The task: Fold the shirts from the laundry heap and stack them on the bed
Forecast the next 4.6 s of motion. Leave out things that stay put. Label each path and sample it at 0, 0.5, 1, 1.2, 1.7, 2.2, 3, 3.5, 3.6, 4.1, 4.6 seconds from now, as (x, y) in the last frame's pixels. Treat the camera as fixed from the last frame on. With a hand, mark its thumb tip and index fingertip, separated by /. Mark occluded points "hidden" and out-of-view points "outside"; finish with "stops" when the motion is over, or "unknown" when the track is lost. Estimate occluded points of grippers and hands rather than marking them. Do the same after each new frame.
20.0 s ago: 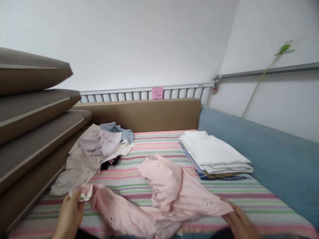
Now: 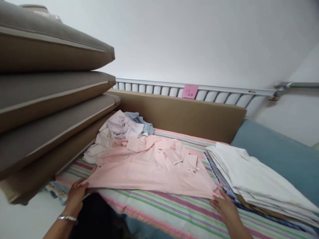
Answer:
pink shirt with eyelet flowers: (152, 167) (156, 170) (155, 170) (152, 170) (155, 165) (159, 165) (158, 165) (157, 169) stops
right hand: (210, 193)/(217, 189) (218, 200)/(222, 191) unknown

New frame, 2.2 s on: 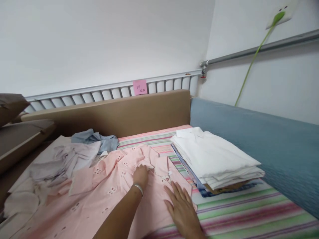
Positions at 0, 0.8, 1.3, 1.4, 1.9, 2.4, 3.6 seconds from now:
pink shirt with eyelet flowers: (122, 196) (113, 204) (114, 209) (116, 209) (118, 206) (113, 214) (118, 205)
left hand: (147, 169)/(146, 170) outside/(30, 225) outside outside outside outside outside/(58, 238)
right hand: (167, 201)/(165, 186) (172, 205)/(168, 194) (172, 199)/(176, 184) (173, 201)/(173, 185) (179, 200)/(175, 192) (178, 202)/(174, 190) (145, 225)/(143, 207)

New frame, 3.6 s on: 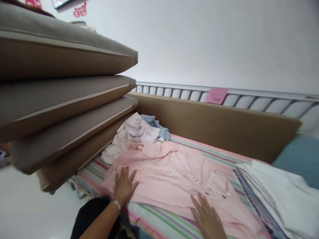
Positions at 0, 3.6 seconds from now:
pink shirt with eyelet flowers: (174, 181) (163, 172)
left hand: (137, 182)/(136, 171) (129, 154)/(126, 151)
right hand: (193, 211)/(191, 198) (179, 170)/(178, 170)

